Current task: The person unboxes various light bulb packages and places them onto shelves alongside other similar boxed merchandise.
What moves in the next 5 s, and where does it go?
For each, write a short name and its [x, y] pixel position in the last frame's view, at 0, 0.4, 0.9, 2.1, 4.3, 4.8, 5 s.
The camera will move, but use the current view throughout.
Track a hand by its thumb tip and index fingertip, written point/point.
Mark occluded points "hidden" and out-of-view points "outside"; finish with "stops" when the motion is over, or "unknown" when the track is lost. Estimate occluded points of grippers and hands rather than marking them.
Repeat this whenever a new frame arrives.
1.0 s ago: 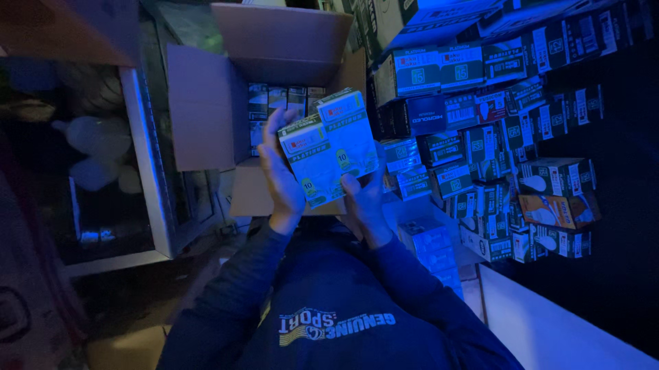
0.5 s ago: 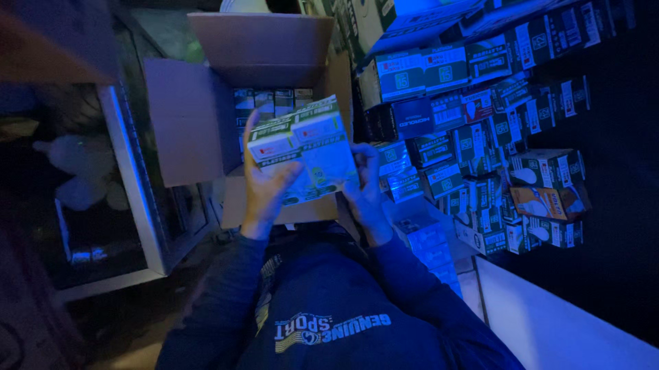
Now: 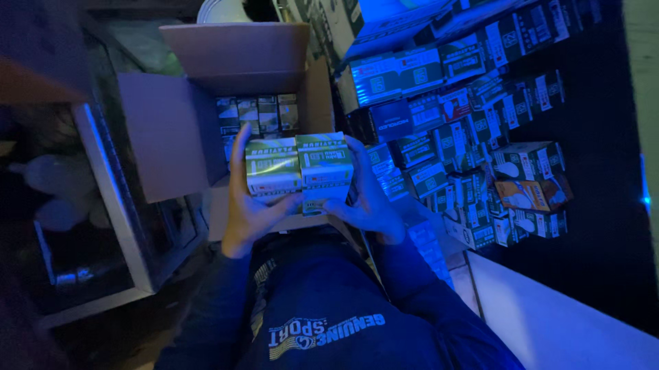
green and white light bulb box: [272, 171] [298, 172] [331, 163] [345, 99] hidden hidden hidden
green and white light bulb box: [324, 166] [361, 170] [395, 161] [454, 64] hidden hidden hidden
left hand: [302, 198]/[246, 127] [325, 204]/[273, 130] [348, 190]/[306, 119] [362, 132]/[322, 63] unknown
right hand: [326, 207]/[344, 139] [349, 201]/[381, 145] [388, 189]/[414, 143] [465, 98]/[517, 55] unknown

